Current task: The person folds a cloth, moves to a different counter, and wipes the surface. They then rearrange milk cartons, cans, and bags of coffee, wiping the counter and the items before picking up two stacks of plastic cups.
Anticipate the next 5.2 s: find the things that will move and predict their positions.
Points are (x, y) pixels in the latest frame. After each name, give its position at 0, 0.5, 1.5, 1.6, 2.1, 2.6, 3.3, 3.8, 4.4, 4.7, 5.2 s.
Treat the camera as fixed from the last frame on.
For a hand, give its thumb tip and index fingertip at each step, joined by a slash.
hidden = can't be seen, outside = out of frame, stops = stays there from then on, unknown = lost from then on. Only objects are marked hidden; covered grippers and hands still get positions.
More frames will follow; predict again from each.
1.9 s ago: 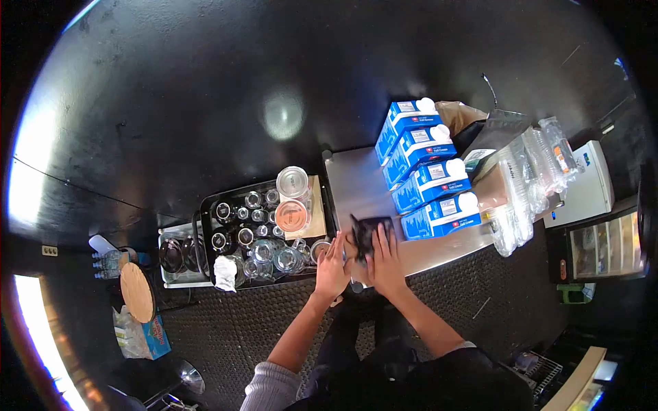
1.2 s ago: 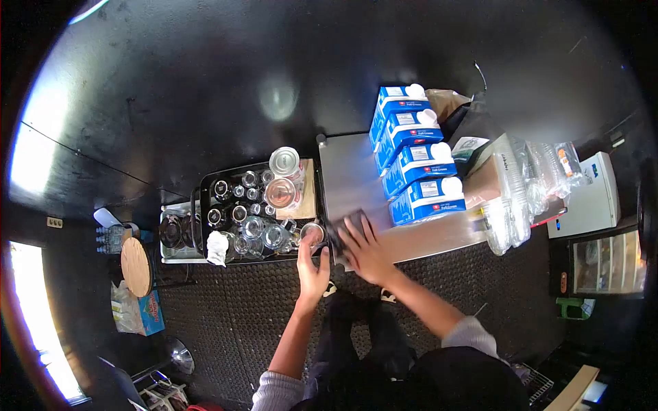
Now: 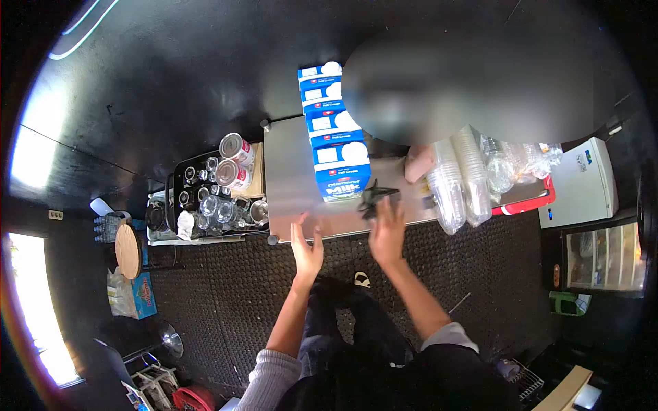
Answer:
dark gray cloth: (378, 201) (392, 203) (297, 145) (298, 168) (300, 212) (386, 217) (382, 205) (386, 205) (380, 204) stops
blue milk carton: (342, 172) (342, 172) (342, 172) (342, 172) (342, 172) (342, 172) (342, 172) (346, 194) (277, 179) (258, 124) (281, 104)
blue milk carton: (335, 128) (335, 128) (335, 128) (335, 128) (335, 128) (335, 128) (335, 128) (335, 128) (335, 128) (327, 147) (328, 142)
left hand: (317, 229)/(309, 214) (309, 236)/(297, 220) (259, 218)/(251, 203) (258, 220)/(249, 206) (287, 239)/(277, 224) (335, 246)/(327, 229) (339, 211)/(326, 188) (359, 197)/(340, 154) (281, 194)/(252, 152) (262, 129)/(244, 95) (283, 106)/(273, 77)
right hand: (375, 220)/(382, 202) (391, 222)/(397, 206) (284, 150)/(295, 133) (286, 174)/(294, 156) (309, 229)/(300, 209) (407, 223)/(403, 206) (394, 198)/(401, 176) (398, 220)/(399, 196) (365, 173)/(366, 147) (333, 154)/(325, 116) (333, 150)/(324, 118)

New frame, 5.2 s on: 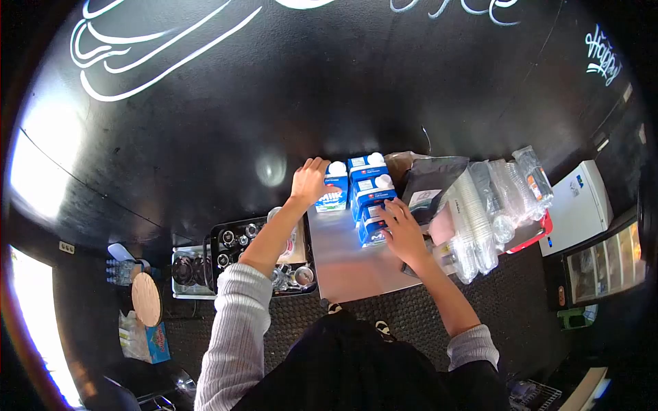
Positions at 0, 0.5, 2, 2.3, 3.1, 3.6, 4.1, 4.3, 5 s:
blue milk carton: (331, 187) (327, 188) (322, 172) stops
blue milk carton: (375, 223) (376, 224) (324, 212) (325, 210) (326, 209) (330, 210) (338, 216) stops
blue milk carton: (372, 188) (372, 188) (372, 188) (372, 188) (372, 188) (372, 188) (373, 205) (372, 205) (368, 238)
left hand: (338, 192)/(328, 164) (331, 192)/(322, 164) (299, 233)/(289, 220) (307, 226)/(298, 211) (318, 213)/(312, 187) (320, 217)/(311, 190) (328, 217)/(314, 187) (332, 218)/(320, 191) (302, 236)/(291, 218)
right hand: (385, 232)/(380, 210) (386, 231)/(381, 209) (325, 212)/(317, 186) (331, 213)/(324, 186) (326, 212)/(320, 187) (343, 212)/(338, 187) (368, 209)/(361, 176) (377, 211)/(369, 184) (373, 242)/(362, 215)

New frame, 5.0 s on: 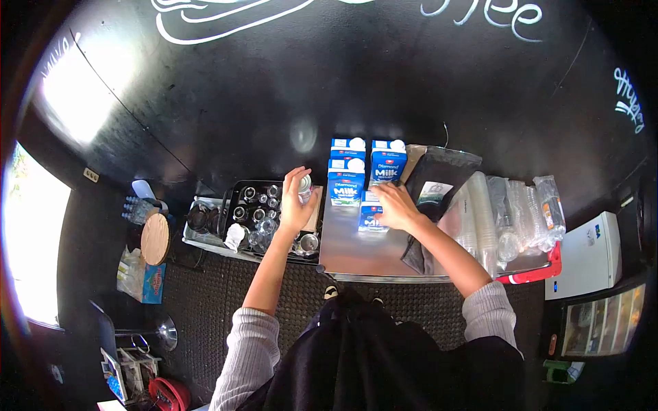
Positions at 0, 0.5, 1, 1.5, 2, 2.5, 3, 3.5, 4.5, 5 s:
blue milk carton: (374, 212) (341, 200) (339, 203) (345, 202) (347, 201) (346, 202) (346, 200) (348, 193) stops
blue milk carton: (388, 162) (388, 162) (388, 162) (388, 162) (388, 162) (388, 162) (388, 162) (382, 165) (391, 221) (353, 239)
left hand: (315, 191)/(309, 172) (299, 197)/(293, 179) (331, 210)/(328, 181) (337, 206)/(331, 178) (340, 205)/(333, 177) (329, 186)/(318, 169) (324, 173)/(337, 171) (348, 186)/(334, 163) (331, 195)/(317, 174) (314, 224)/(301, 206)
right hand: (377, 215)/(373, 188) (341, 208)/(335, 180) (340, 202)/(333, 181) (355, 207)/(361, 181) (358, 205)/(362, 179) (357, 195)/(372, 176) (365, 172)/(362, 170) (386, 166)/(388, 144) (389, 212)/(399, 199) (352, 241)/(355, 213)

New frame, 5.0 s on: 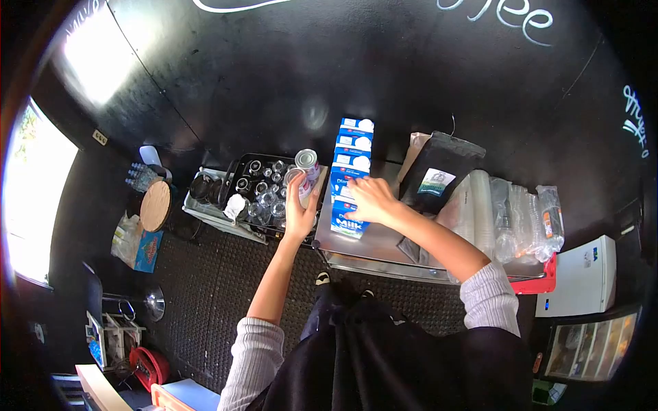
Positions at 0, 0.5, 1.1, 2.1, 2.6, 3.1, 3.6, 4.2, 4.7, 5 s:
dark gray cloth: (412, 250) (412, 250) (412, 250) (421, 237) (430, 233) (411, 213) (387, 186) (384, 193) (387, 178) (381, 213)
blue milk carton: (352, 214) (341, 203) (343, 200) stops
left hand: (315, 192)/(305, 173) (328, 202)/(318, 183) (330, 190)/(327, 184) (396, 228)/(399, 212) (424, 241)/(420, 212) (400, 199)/(403, 180) (359, 197)/(353, 176) stops
right hand: (350, 215)/(356, 188) (336, 205)/(341, 176) (350, 213)/(362, 194) (414, 245)/(427, 232) (429, 235)/(432, 231) (414, 211)/(419, 201) (367, 200)/(371, 182) (366, 205)/(372, 189) (369, 180)/(378, 169) (364, 226)/(368, 214)

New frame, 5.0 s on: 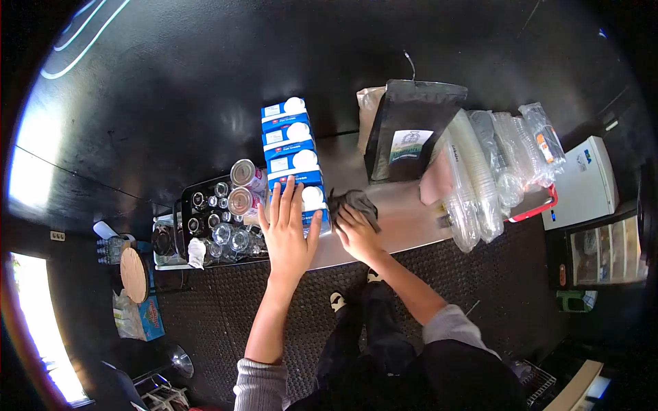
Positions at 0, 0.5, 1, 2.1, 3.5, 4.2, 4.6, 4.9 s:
dark gray cloth: (354, 209) (360, 229) (317, 252) (343, 152) (424, 233) (441, 231) (470, 238) (480, 207)
left hand: (317, 212)/(298, 186) (317, 213)/(297, 187) (276, 273)/(262, 256) (328, 271)/(326, 250) (332, 275)/(330, 253) (461, 253)/(454, 244) (518, 246)/(522, 230) (514, 225)/(513, 202)
right hand: (339, 228)/(339, 211) (357, 257)/(352, 238) (315, 277)/(306, 263) (324, 158)/(328, 139) (434, 259)/(433, 241) (479, 264)/(485, 240) (512, 247)/(516, 218) (531, 202)/(535, 195)

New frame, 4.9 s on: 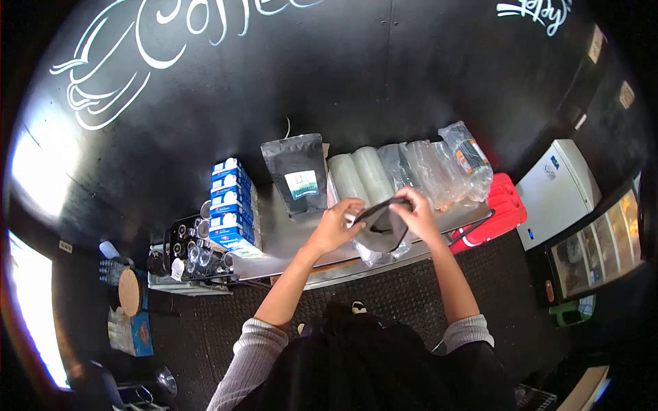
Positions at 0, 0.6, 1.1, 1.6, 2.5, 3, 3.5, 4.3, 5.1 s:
dark gray cloth: (382, 226) (386, 190) (390, 196) stops
stack of pink-labeled cans: (205, 230) (205, 230) (205, 230) (207, 230) (199, 262) (261, 217) (259, 183) (240, 178) (240, 178)
stack of pink-labeled cans: (207, 211) (207, 211) (207, 211) (207, 211) (212, 212) (191, 217) (179, 229) (221, 205) (262, 205)
left hand: (365, 227)/(362, 208) (317, 233)/(316, 222) (182, 240)/(182, 235) (182, 244)/(181, 238) (215, 220)/(210, 200) (191, 224)/(184, 204) (181, 238)/(170, 216) (223, 220)/(214, 184) (233, 234)/(227, 212)
right hand: (391, 207)/(396, 201) (355, 204)/(364, 207) (192, 259)/(193, 245) (198, 235)/(209, 215) (197, 271)/(203, 250) (258, 219)/(261, 203) (256, 186)/(256, 168) (242, 207)/(236, 184) (258, 218)/(267, 200)

